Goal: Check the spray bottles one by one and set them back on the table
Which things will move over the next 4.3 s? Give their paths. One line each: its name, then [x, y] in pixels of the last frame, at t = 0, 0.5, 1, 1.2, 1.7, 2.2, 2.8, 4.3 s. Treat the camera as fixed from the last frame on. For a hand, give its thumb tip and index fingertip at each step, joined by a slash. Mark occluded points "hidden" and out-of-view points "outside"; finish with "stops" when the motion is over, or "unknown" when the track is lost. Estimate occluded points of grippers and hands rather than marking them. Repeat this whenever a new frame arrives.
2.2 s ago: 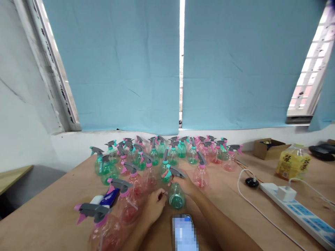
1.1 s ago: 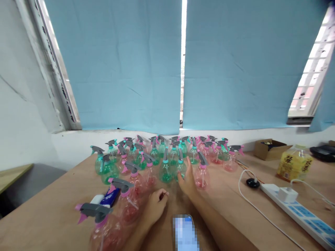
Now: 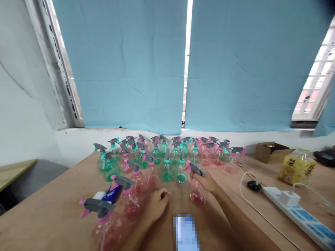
pink spray bottle with grey trigger head: [197, 187] [178, 190] [178, 189] [179, 189] [178, 191] [177, 191] [183, 187] [203, 174]
left hand: [169, 193]/[169, 200] [166, 191]/[167, 198] [167, 191]/[167, 199] [167, 191]/[167, 199] [166, 192]/[167, 199] [166, 193]/[168, 199] [167, 192]/[168, 200] [129, 205]/[126, 213]
right hand: [192, 174]/[187, 168] [174, 179]/[171, 177] [174, 179]/[170, 178] [176, 179]/[170, 175] [174, 181]/[168, 178] [174, 181]/[168, 176] [181, 174]/[180, 165] [201, 170]/[205, 162]

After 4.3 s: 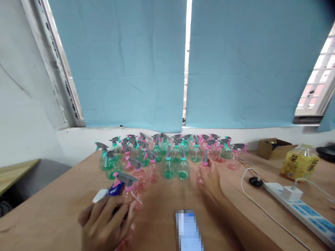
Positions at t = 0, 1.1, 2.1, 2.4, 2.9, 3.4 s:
pink spray bottle with grey trigger head: [114, 227] [175, 190] [185, 189] stops
left hand: [132, 202]/[129, 209] [180, 184]/[181, 166] [171, 187]/[171, 192] stops
right hand: [202, 167]/[207, 159] [170, 187]/[166, 170] [180, 178]/[178, 178] [180, 179]/[175, 177] [179, 179]/[175, 178] [179, 178]/[174, 174]

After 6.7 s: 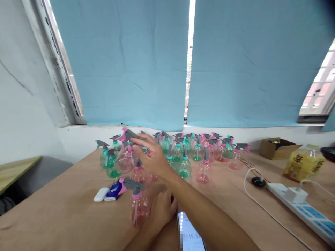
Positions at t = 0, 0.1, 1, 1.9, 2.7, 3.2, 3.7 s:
pink spray bottle with grey trigger head: [126, 153] [136, 149] [182, 182] [183, 185] stops
right hand: [135, 147]/[129, 140] [148, 142]/[142, 133] [180, 166]/[183, 157] [180, 174]/[173, 169] [180, 176]/[174, 175] stops

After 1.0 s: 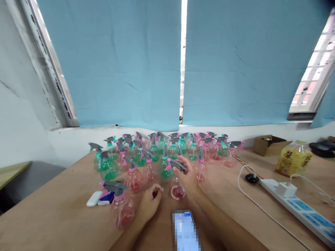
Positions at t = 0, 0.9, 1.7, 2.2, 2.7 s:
right hand: [175, 167]/[178, 157] [175, 175]/[169, 170] [176, 177]/[169, 176] stops

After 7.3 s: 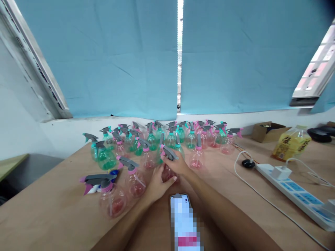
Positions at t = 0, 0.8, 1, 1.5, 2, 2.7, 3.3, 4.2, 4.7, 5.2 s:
pink spray bottle with grey trigger head: [169, 168] [179, 170] [180, 170] [179, 170] [178, 170] [177, 169] [161, 151] [125, 158] stops
left hand: [173, 177]/[168, 161] [169, 175]/[170, 174] [168, 175]/[169, 179] [168, 175]/[169, 179] [168, 175]/[170, 180] [169, 177]/[170, 181] [172, 181]/[173, 185] [173, 184]/[177, 184] [173, 183]/[174, 187] [172, 183]/[173, 187]
right hand: [163, 157]/[161, 152] [174, 161]/[171, 159] [174, 161]/[170, 159] [174, 161]/[169, 158] [174, 161]/[169, 156] [173, 156]/[171, 150] [167, 141]/[166, 144] [127, 157]/[133, 157] [134, 154]/[137, 157] [141, 143]/[142, 139]

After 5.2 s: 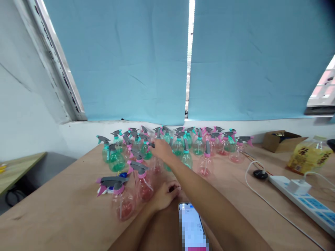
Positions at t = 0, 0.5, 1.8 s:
pink spray bottle with grey trigger head: [156, 160] [161, 166] [191, 178]
left hand: [181, 189]/[181, 193] [181, 189]/[181, 194] [177, 184]/[173, 197]
right hand: [151, 147]/[152, 143] [162, 156]/[162, 155] [180, 167]/[177, 166]

